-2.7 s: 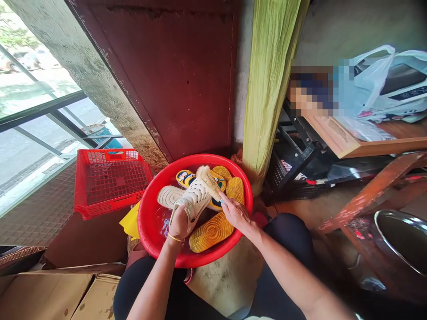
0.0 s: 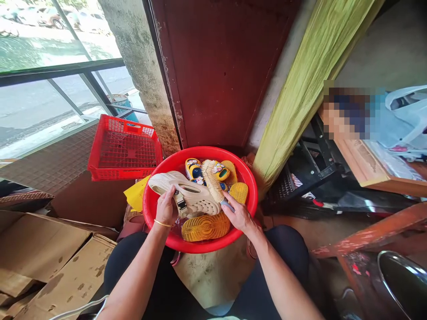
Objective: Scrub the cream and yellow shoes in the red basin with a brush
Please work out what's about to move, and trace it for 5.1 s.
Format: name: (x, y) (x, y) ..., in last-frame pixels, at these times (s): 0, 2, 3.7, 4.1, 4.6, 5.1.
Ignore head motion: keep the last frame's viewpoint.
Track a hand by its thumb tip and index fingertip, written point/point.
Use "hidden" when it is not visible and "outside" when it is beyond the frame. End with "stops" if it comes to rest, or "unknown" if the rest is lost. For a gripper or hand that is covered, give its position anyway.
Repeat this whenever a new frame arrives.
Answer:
shoe brush: (215, 185) (183, 189) (218, 193) (204, 194) (211, 201) (192, 195)
cream clog: (187, 195) (178, 193) (188, 187) (190, 189) (188, 191) (187, 192)
left hand: (175, 186)/(181, 187) (199, 200)/(199, 200) (183, 197)/(185, 195) (185, 198)/(186, 195) unknown
right hand: (224, 207)/(220, 193) (193, 205)/(187, 193) (230, 209)/(225, 198) (218, 215)/(210, 203) (225, 216)/(217, 205) (204, 213)/(198, 197)

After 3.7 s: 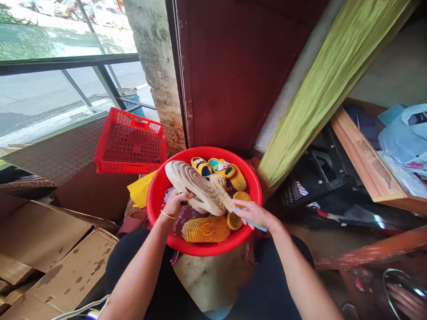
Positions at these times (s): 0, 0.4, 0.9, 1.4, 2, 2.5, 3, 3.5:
shoe brush: (223, 196) (210, 195) (216, 203) (197, 196) (212, 202) (219, 207) (201, 213) (218, 209)
cream clog: (195, 188) (195, 189) (194, 191) (192, 192) (193, 195) (193, 200) (194, 203) (194, 206)
right hand: (236, 212)/(230, 201) (223, 218)/(215, 205) (229, 219)/(221, 207) (209, 215)/(203, 198) (225, 221)/(217, 206) (232, 223)/(223, 211) (223, 231)/(211, 219) (232, 224)/(222, 213)

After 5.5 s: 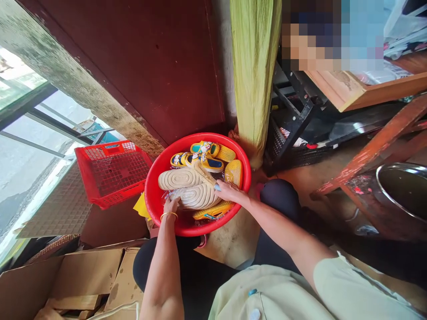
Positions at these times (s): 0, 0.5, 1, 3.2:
shoe brush: (206, 175) (191, 161) (216, 142) (206, 188)
cream clog: (195, 196) (186, 184) (189, 168) (210, 147)
yellow sandal with teal insole: (213, 211) (213, 211) (213, 211) (182, 192)
right hand: (216, 193)/(216, 187) (206, 188)/(201, 175) (219, 171)/(217, 162) (230, 195)/(218, 189)

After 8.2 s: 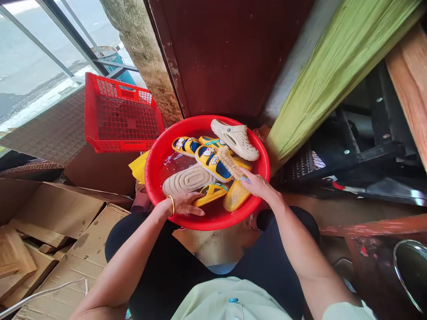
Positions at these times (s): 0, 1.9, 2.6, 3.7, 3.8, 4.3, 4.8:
shoe brush: (232, 166) (231, 164) (239, 159) (221, 175) (220, 175) (220, 181) (184, 190)
cream clog: (187, 181) (187, 181) (187, 181) (198, 176) (197, 176) (195, 185) (195, 190)
yellow sandal with teal insole: (209, 194) hidden (214, 153) (218, 148) stops
right hand: (243, 182)/(239, 167) (242, 182)/(238, 169) (244, 182)/(243, 168) (238, 191)/(232, 176) (238, 190)/(232, 175) (236, 196)/(228, 182) (199, 207)/(192, 189)

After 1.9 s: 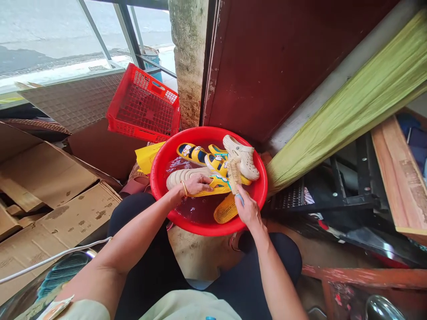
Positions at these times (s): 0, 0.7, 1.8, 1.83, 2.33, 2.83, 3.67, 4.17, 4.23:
shoe brush: (234, 177) (242, 174) (222, 184) (221, 184) (220, 189) (187, 187) (187, 184) (215, 192) (218, 191)
cream clog: (185, 179) (185, 179) (200, 180) (200, 180) (195, 187) (198, 191) (197, 189) (193, 191) (195, 192)
right hand: (240, 196)/(239, 183) (242, 196)/(244, 183) (234, 203)/(232, 188) (235, 202)/(232, 187) (231, 207)/(227, 192) (197, 207)/(194, 189) (194, 210)/(193, 189) (224, 209)/(220, 195) (229, 209)/(224, 195)

